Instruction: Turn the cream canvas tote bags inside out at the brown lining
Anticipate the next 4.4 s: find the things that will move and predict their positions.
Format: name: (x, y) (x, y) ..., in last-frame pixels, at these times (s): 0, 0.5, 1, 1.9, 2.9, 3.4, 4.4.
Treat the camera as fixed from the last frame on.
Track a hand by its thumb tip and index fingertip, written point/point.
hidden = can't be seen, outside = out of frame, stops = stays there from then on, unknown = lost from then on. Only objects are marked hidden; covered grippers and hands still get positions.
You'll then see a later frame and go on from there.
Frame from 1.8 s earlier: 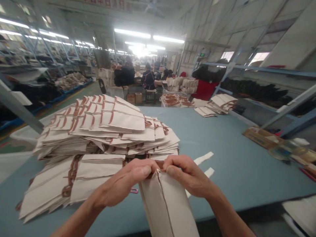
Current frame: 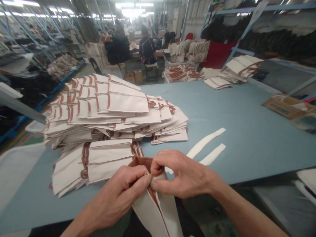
cream canvas tote bag with brown lining: (157, 205) (147, 180) (153, 205) (158, 193) (153, 190) (154, 189) (164, 188)
white fabric strip: (198, 146) (198, 146) (198, 146) (198, 146) (198, 146) (193, 145) (199, 139)
left hand: (150, 175)/(137, 192) (141, 184)/(147, 194) unknown
right hand: (153, 183)/(158, 180) (145, 186)/(158, 189) (146, 209)/(156, 216) (150, 193)/(156, 198) (165, 170)/(167, 168) (173, 168)/(173, 167) (176, 165)/(175, 165)

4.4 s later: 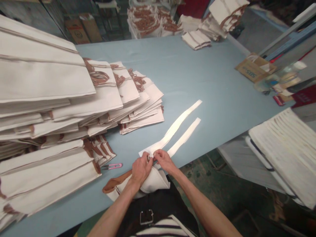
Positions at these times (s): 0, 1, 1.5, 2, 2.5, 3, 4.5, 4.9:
cream canvas tote bag with brown lining: (140, 184) (142, 181) (144, 178) (146, 176) (144, 180) (131, 205) outside outside
white fabric strip: (174, 128) (174, 128) (175, 127) (186, 110) (187, 112) (145, 155) hidden outside
left hand: (152, 159)/(149, 157) (154, 151)/(152, 149) (153, 151)/(150, 150) (153, 150)/(150, 151) (155, 153)/(153, 153) (157, 180)/(157, 182) outside outside
right hand: (152, 154)/(152, 153) (161, 145)/(159, 145) (177, 123)/(174, 122) (200, 97)/(198, 97) (195, 91)/(192, 103) (125, 149)/(136, 154) unknown

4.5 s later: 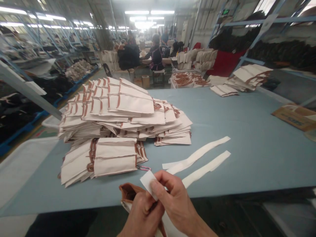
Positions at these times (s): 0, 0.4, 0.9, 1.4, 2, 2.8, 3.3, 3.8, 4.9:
cream canvas tote bag with brown lining: (148, 214) (160, 216) (148, 213) (148, 195) (140, 174) (147, 179) (147, 176) (146, 170) (143, 186)
white fabric strip: (150, 182) (161, 175) (156, 191) (166, 171) (164, 175) (162, 163) (161, 162) (159, 164) (160, 198)
left hand: (165, 197)/(169, 210) (153, 198)/(154, 208) (135, 211)/(135, 221) (140, 182)/(141, 195) (145, 167)/(148, 181) (149, 163)/(156, 173) (147, 162)/(145, 176) (149, 163)/(144, 174) (145, 173)/(143, 186)
right hand: (150, 180)/(149, 192) (161, 173)/(160, 182) (155, 186)/(157, 198) (164, 169)/(168, 180) (146, 164)/(151, 177) (152, 159)/(155, 166) (152, 156)/(154, 164) (151, 156)/(152, 164) (143, 168)/(155, 174)

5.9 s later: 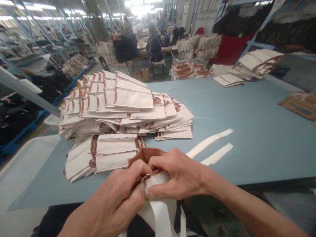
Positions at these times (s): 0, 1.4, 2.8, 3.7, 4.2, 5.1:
cream canvas tote bag with brown lining: (152, 196) (157, 184) (158, 182) (155, 198) (151, 197) (155, 194)
white fabric strip: (162, 217) (163, 194) (186, 180) (186, 191) (177, 182) (160, 166)
left hand: (143, 184)/(151, 189) (153, 170)/(146, 186) (142, 163)/(146, 174) (147, 173)/(144, 179) (142, 171)/(143, 181) (138, 166)/(146, 170)
right hand: (143, 192)/(156, 180) (159, 169)/(160, 178) (165, 148)/(174, 157) (163, 154)/(172, 163) (147, 173)/(147, 176) (152, 171)/(155, 168)

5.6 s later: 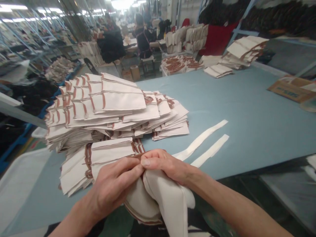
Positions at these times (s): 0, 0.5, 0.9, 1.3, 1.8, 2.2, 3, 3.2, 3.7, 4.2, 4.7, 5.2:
cream canvas tote bag with brown lining: (158, 196) (147, 201) (140, 199) (142, 212) (139, 212) (133, 210) (133, 196) (132, 193) (132, 188) (134, 186) (134, 189) (137, 191)
white fabric strip: (189, 197) (188, 190) hidden hidden hidden hidden hidden (148, 162) (146, 161) (144, 162) (142, 163) (140, 164)
left hand: (136, 179)/(148, 169) (125, 169)/(128, 186) (113, 163)/(118, 190) (132, 193)/(130, 192) (127, 182)/(123, 186) (126, 181)/(122, 190) (123, 174)/(120, 183) (127, 168)/(126, 178) (127, 165)/(125, 172) (122, 163)/(119, 171) (123, 168)/(117, 179) (119, 165)/(123, 172)
right hand: (141, 166)/(151, 173) (134, 184)/(147, 181) (148, 173)/(161, 176) (148, 159)/(158, 163) (145, 158)/(155, 162) (141, 169)/(136, 169) (137, 166)/(136, 172) (139, 164)/(138, 169) (135, 160)/(133, 164) (135, 163)/(134, 165) (132, 171)/(132, 172) (133, 166)/(135, 168)

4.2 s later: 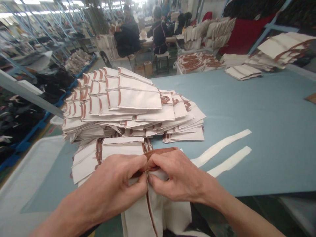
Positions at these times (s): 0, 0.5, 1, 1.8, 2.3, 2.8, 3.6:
cream canvas tote bag with brown lining: (154, 205) (153, 209) (159, 214) (171, 211) (157, 221) (140, 229) (151, 208)
left hand: (140, 174)/(137, 184) (142, 181)/(133, 192) (137, 177)/(142, 186) (147, 178)/(164, 178) (144, 191)/(142, 202) (136, 200)/(121, 196) (144, 187)/(137, 187)
right hand: (153, 174)/(153, 178) (150, 184)/(150, 186) (152, 179)/(155, 183) (163, 170)/(167, 181) (164, 191)/(170, 202) (159, 207)/(175, 217) (157, 159)/(160, 164)

